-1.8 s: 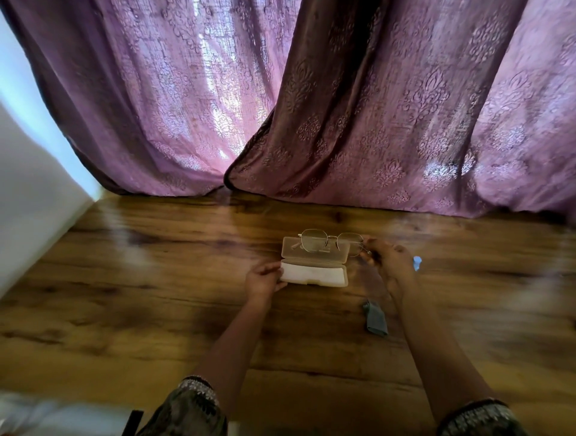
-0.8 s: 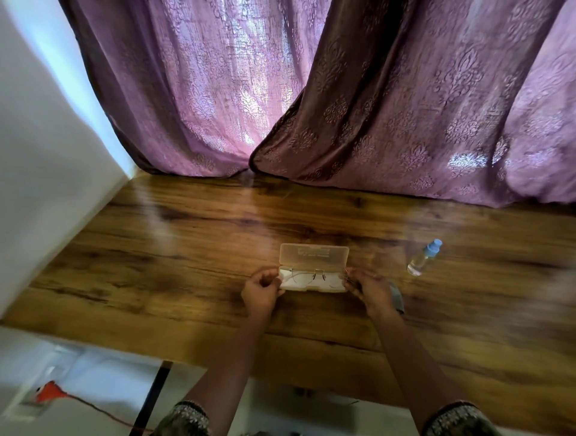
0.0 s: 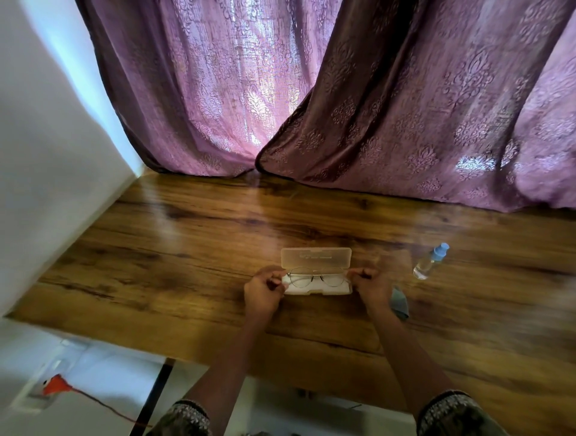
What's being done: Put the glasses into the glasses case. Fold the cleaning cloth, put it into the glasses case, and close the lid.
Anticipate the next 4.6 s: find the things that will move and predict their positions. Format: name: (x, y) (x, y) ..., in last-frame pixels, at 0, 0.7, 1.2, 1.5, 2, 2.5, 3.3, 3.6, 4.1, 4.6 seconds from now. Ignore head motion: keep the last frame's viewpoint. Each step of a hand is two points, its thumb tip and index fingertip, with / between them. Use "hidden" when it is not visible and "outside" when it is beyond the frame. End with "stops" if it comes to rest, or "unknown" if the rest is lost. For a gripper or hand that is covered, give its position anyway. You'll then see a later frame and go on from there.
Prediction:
thin metal-framed glasses: (317, 281) (317, 282) (317, 275) (320, 273) (327, 278) (335, 285) stops
grey cleaning cloth: (400, 305) (400, 305) (400, 305) (400, 305) (396, 302) (393, 299) (376, 240) (371, 228) (353, 215) (354, 219)
left hand: (284, 286)/(284, 274) (286, 288)/(285, 277) (280, 271)/(281, 269) (273, 261)/(281, 269) (335, 251)/(335, 245) (355, 258)/(357, 252) (347, 216)/(352, 220) (360, 213)/(366, 219) (346, 206)/(351, 201) (346, 213)/(351, 208)
right hand: (347, 272)/(347, 270) (345, 276)/(345, 274) (346, 272)/(346, 268) (348, 266)/(344, 266) (393, 273)/(390, 273) (395, 284)/(401, 291) (376, 216)/(373, 221) (359, 204)/(353, 204) (365, 205)/(355, 214) (366, 215)/(364, 214)

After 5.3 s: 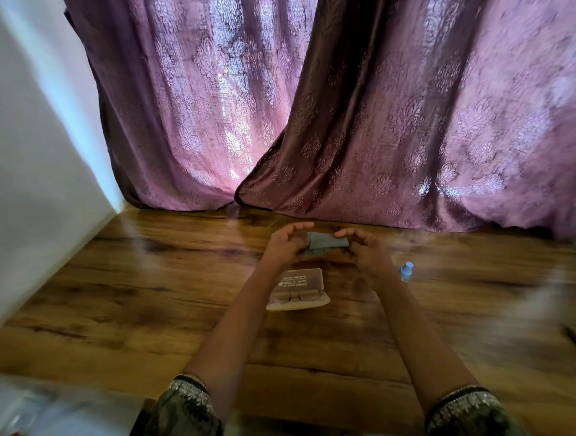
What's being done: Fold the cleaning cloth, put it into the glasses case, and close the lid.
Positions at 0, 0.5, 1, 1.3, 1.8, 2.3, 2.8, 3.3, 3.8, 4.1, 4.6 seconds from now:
thin metal-framed glasses: (296, 298) (296, 298) (296, 298) (296, 298) (296, 298) (296, 298) (285, 314) (275, 310) (280, 311) (290, 311) hidden
translucent plastic glasses case: (297, 289) (297, 289) (297, 289) (297, 289) (297, 289) (290, 292) (292, 299) (292, 297) (295, 298) (305, 299) (324, 294)
grey cleaning cloth: (326, 242) (326, 243) (327, 238) (325, 237) (329, 246) (329, 261) (303, 286) (298, 306) (302, 307) (309, 307) hidden
left hand: (306, 241)/(315, 230) (314, 236)/(312, 227) (315, 235)/(319, 226) (311, 237)/(312, 230) (266, 266)/(262, 261) (257, 302)/(261, 296) (264, 305)/(264, 293) (264, 309)/(265, 294) (264, 308)/(267, 288) (272, 308)/(273, 286) (296, 290)/(292, 284)
right hand: (342, 242)/(335, 238) (340, 231)/(334, 234) (337, 232)/(337, 232) (336, 231)/(336, 230) (336, 238)/(337, 238) (336, 252)/(338, 253) (309, 280)/(310, 279) (310, 297)/(313, 295) (327, 298)/(341, 285) (337, 295)/(334, 289) (351, 293)/(352, 291)

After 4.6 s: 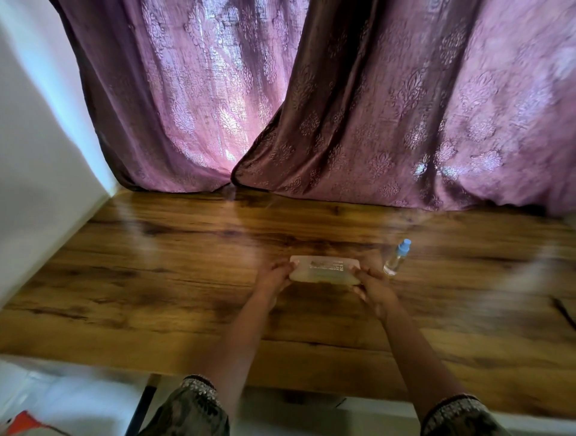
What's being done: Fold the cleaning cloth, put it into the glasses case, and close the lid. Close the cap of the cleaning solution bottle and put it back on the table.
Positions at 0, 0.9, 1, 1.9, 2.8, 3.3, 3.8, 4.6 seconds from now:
translucent plastic glasses case: (324, 271) (316, 265) (312, 258) (300, 231) stops
small clear spray bottle with blue top: (398, 257) (398, 257) (398, 257) (398, 257) (398, 257) (394, 255) (378, 240) (343, 226)
left hand: (295, 268)/(291, 263) (288, 264)/(285, 264) (285, 259)/(281, 258) (271, 228)/(274, 227) (318, 252)/(327, 244) (376, 269)/(382, 252) (368, 260)/(375, 242) (334, 247)/(339, 226)
right hand: (350, 270)/(351, 268) (341, 261)/(344, 259) (339, 256)/(343, 254) (320, 233)/(323, 233) (376, 271)/(379, 275) (391, 268)/(405, 261) (379, 252)/(385, 242) (349, 235)/(351, 227)

